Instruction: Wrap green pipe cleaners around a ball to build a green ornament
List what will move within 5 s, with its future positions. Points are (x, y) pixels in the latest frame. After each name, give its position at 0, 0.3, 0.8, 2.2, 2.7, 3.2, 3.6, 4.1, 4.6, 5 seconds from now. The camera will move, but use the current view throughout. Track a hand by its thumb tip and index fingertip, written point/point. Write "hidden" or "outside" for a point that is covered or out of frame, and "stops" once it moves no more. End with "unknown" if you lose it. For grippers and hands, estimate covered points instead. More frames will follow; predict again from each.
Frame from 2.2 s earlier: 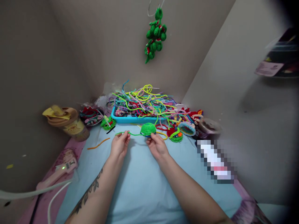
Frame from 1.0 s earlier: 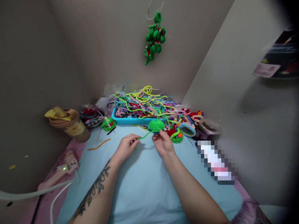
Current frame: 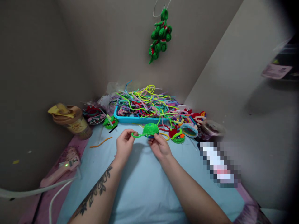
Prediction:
left hand: (137, 134)/(136, 133) (140, 135)/(137, 134) (141, 137)/(138, 135) (138, 135)/(137, 135) (140, 136)/(136, 135) (141, 137)/(137, 136) (144, 138)/(141, 137) (140, 136)/(139, 133) (140, 136)/(138, 135) (143, 137)/(140, 135)

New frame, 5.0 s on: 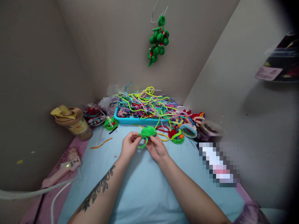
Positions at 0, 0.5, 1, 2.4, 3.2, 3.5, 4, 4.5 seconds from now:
green pipe cleaner ornament with loose tail: (148, 132) (149, 132) (149, 132) (143, 142) (144, 142) (143, 143) stops
left hand: (142, 138)/(140, 136) (139, 136)/(139, 135) (143, 138)/(139, 133) (148, 147)/(145, 132) (142, 139)/(142, 139) (142, 139)/(142, 140) (143, 141)/(143, 144) (143, 140)/(142, 139)
right hand: (150, 136)/(151, 134) (149, 138)/(150, 135) (150, 136)/(151, 134) (150, 136)/(147, 137) (147, 140)/(146, 135) (146, 143)/(143, 136) (146, 143)/(146, 137) (145, 142)/(146, 137)

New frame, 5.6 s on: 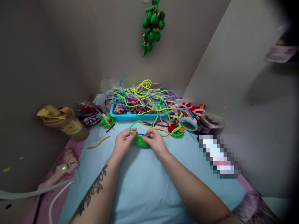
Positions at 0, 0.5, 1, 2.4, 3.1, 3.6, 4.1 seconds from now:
green pipe cleaner ornament with loose tail: (142, 141) (143, 142) (141, 144) (141, 140) (138, 134) (137, 133) (140, 136)
left hand: (136, 132)/(138, 133) (140, 136)/(141, 131) (142, 139)/(139, 142) (141, 138)/(140, 140) (139, 139)/(139, 139) (139, 138)/(137, 140) (138, 136)/(139, 137)
right hand: (142, 137)/(147, 135) (145, 136)/(150, 133) (143, 139)/(144, 134) (147, 135)/(148, 133) (152, 128)/(151, 129) (152, 130)/(151, 129) (147, 133)/(147, 132)

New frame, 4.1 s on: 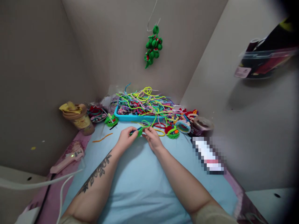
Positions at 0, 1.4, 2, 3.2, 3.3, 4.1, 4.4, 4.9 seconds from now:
left hand: (137, 132)/(138, 134) (141, 134)/(141, 134) (142, 135)/(142, 136) (140, 133)/(140, 136) (141, 134)/(142, 137) (142, 135)/(142, 135) (142, 135)/(143, 136) (138, 134)/(139, 134)
right hand: (145, 130)/(145, 130) (144, 130)/(145, 132) (143, 131)/(144, 132) (150, 131)/(148, 129) (152, 130)/(150, 129) (147, 130)/(148, 131) (145, 132)/(145, 133) (146, 133)/(144, 129)

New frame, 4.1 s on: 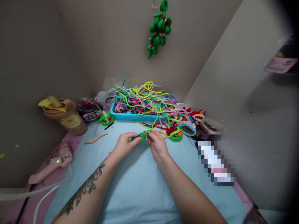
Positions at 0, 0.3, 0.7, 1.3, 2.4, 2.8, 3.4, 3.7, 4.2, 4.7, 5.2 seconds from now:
green pipe cleaner ornament with loose tail: (143, 136) (142, 137) (138, 134) (140, 135) (139, 134) (136, 132) (140, 133) (139, 135) stops
left hand: (141, 138)/(142, 138) (142, 139)/(142, 139) (137, 137)/(138, 136) (141, 139)/(142, 138) (140, 138)/(141, 137) (135, 134)/(136, 133) (140, 137)/(140, 136) (141, 139)/(142, 137) (140, 140)/(141, 138) (140, 141)/(139, 138) (140, 142)/(140, 140)
right hand: (148, 133)/(149, 134) (145, 135)/(145, 135) (146, 136)/(144, 132) (145, 134)/(145, 135) (145, 136)/(143, 136) (149, 135)/(149, 138) (144, 134)/(146, 133) (144, 135)/(145, 135) (142, 135)/(142, 137) (141, 137)/(142, 140) (144, 133)/(145, 135)

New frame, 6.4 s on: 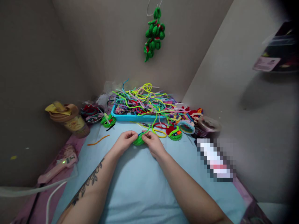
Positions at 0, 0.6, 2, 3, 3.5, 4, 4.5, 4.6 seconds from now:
right hand: (142, 135)/(143, 136) (143, 134)/(145, 136) (143, 135)/(144, 135) (147, 132)/(151, 134) (147, 132)/(151, 133) (151, 129)/(152, 127) (150, 132)/(146, 131) (150, 133)/(146, 133)

